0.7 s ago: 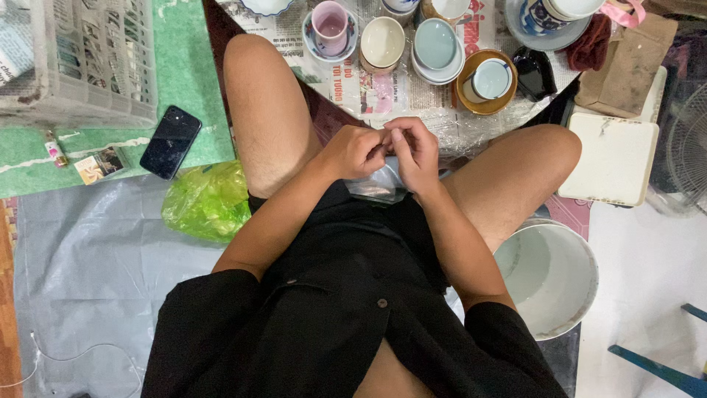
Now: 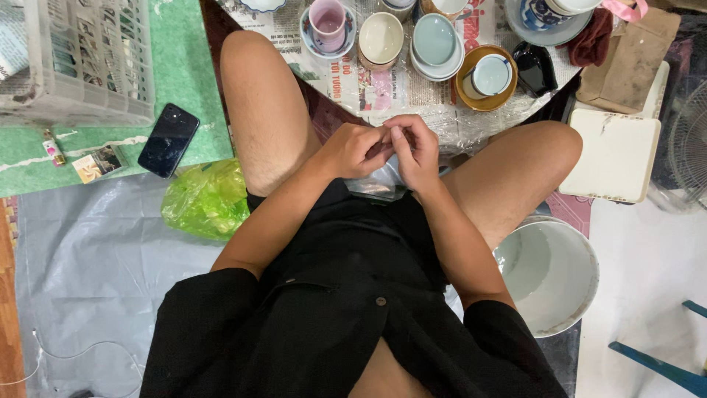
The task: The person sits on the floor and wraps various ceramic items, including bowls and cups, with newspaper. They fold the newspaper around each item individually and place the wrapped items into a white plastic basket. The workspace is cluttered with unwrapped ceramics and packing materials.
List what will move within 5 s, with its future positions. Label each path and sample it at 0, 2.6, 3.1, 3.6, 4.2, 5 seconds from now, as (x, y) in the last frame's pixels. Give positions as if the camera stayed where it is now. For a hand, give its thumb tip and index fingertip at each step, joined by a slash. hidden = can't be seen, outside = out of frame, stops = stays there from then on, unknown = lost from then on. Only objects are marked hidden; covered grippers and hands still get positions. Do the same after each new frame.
newspaper sheet with red headline and blue band: hidden hidden hidden hidden (321, 88) (394, 118)
right hand: (395, 129)/(389, 125) (192, 156)/(179, 134) (200, 153)/(189, 136) (201, 155)/(190, 137) (369, 102)/(354, 90) (410, 142)/(404, 131)

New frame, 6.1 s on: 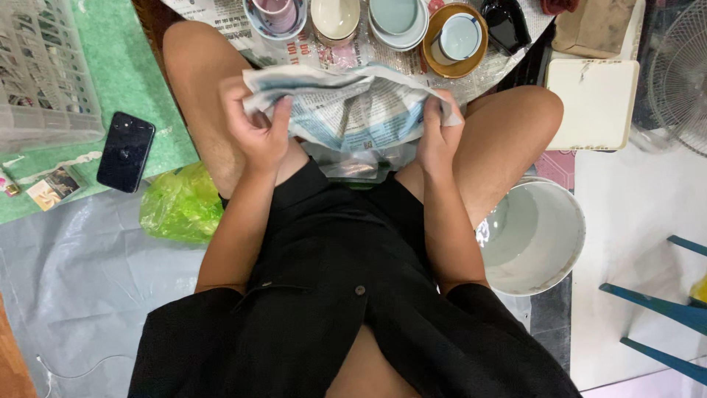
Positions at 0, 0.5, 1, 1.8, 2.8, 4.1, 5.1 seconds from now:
newspaper sheet with red headline and blue band: (351, 105) (325, 115) (203, 118) (210, 144) (240, 100) (246, 149) (294, 161)
pink ceramic bowl: hidden hidden hidden hidden hidden (177, 58) (239, 145)
left hand: (285, 97)/(260, 93) (218, 119)/(214, 110) (149, 193)/(147, 197) (278, 149)/(262, 100) outside (114, 75)/(137, 68) (201, 161)/(208, 156)
right hand: (432, 100)/(426, 93) (432, 101)/(424, 87) (356, 131)/(351, 124) (303, 145)/(306, 101) (305, 87)/(302, 90) (318, 116)/(310, 116) (354, 139)/(355, 127)

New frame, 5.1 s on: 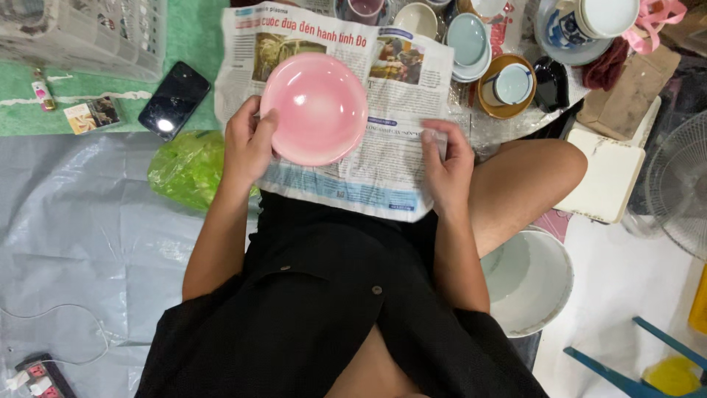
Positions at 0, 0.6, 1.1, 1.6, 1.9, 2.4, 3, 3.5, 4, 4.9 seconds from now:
newspaper sheet with red headline and blue band: (359, 138) (308, 99) (298, 102) (306, 107) (305, 116) (307, 125) (307, 122) (307, 117) stops
pink ceramic bowl: (314, 108) (301, 113) (289, 114) (284, 122) (286, 135) (288, 154) hidden hidden hidden hidden
left hand: (275, 111)/(280, 110) (282, 116)/(279, 110) (223, 59)/(226, 54) (259, 90)/(252, 81) (326, 142)/(321, 129) (261, 151)/(245, 125) (306, 179)/(296, 156) (296, 202)/(315, 166) (313, 175)/(313, 167) (306, 128)/(264, 84)
right hand: (424, 134)/(429, 122) (340, 104)/(355, 69) (329, 106)/(337, 71) (336, 103)/(327, 85) (337, 102)/(341, 82) (323, 105)/(331, 84) (323, 106)/(336, 82) (323, 105)/(345, 58) (322, 106)/(341, 65) (340, 100)/(319, 76)

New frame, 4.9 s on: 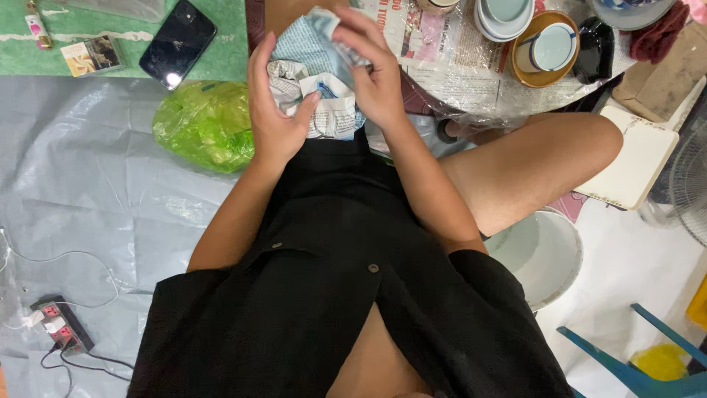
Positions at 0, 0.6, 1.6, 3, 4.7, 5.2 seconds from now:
newspaper sheet with red headline and blue band: (315, 75) (314, 78) (376, 248) outside outside outside
left hand: (315, 93)/(270, 38) (298, 96)/(286, 48) (340, 294)/(345, 333) outside outside unknown
right hand: (355, 62)/(333, 32) (322, 101)/(316, 60) (405, 259)/(448, 299) outside (195, 78)/(173, 4) (211, 81)/(200, 16)

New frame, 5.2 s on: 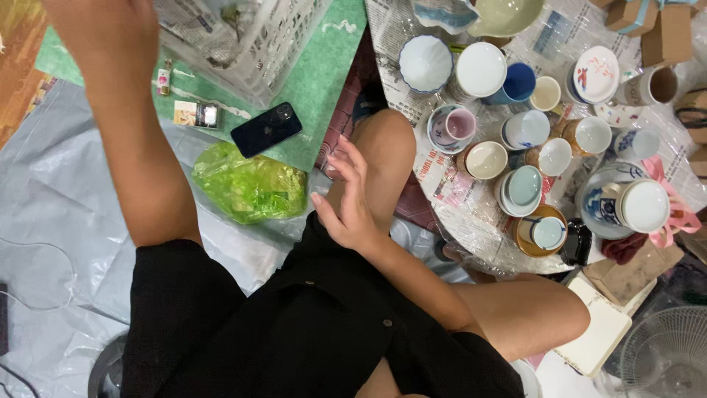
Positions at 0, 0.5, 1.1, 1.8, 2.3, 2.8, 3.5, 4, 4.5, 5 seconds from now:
newspaper sheet with blue headline and black-and-white photo: hidden (314, 92) (534, 336) outside (538, 338) (553, 333) (540, 328) (523, 336) (521, 334) (482, 293)
right hand: (316, 194)/(333, 157) (364, 219)/(369, 166) (496, 341)/(501, 314) (532, 371)/(549, 355) (550, 391)/(561, 387) outside outside (613, 390)/(589, 370) (599, 385)/(581, 368) (581, 396)/(545, 359)

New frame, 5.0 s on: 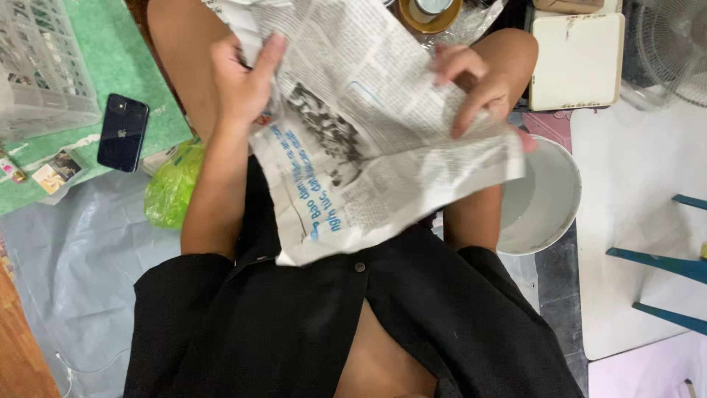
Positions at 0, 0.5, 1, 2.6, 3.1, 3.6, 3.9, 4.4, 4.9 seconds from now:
newspaper sheet with blue headline and black-and-white photo: (359, 127) (281, 119) (233, 131) (215, 105) (213, 107) (215, 119) (204, 168) (201, 165) (247, 165)
pale green spouted bowl: hidden hidden hidden hidden hidden hidden (210, 115) (224, 131) (224, 137)
left hand: (278, 38)/(274, 47) (189, 61)/(185, 68) (129, 161)/(111, 149) (278, 134)/(262, 105) (276, 133)/(261, 105) (272, 151)/(269, 128) (305, 179)/(280, 145) (254, 205)/(257, 197) (174, 156)/(174, 150)
right hand: (506, 133)/(460, 130) (360, 124)/(378, 99) (313, 35)/outside unknown

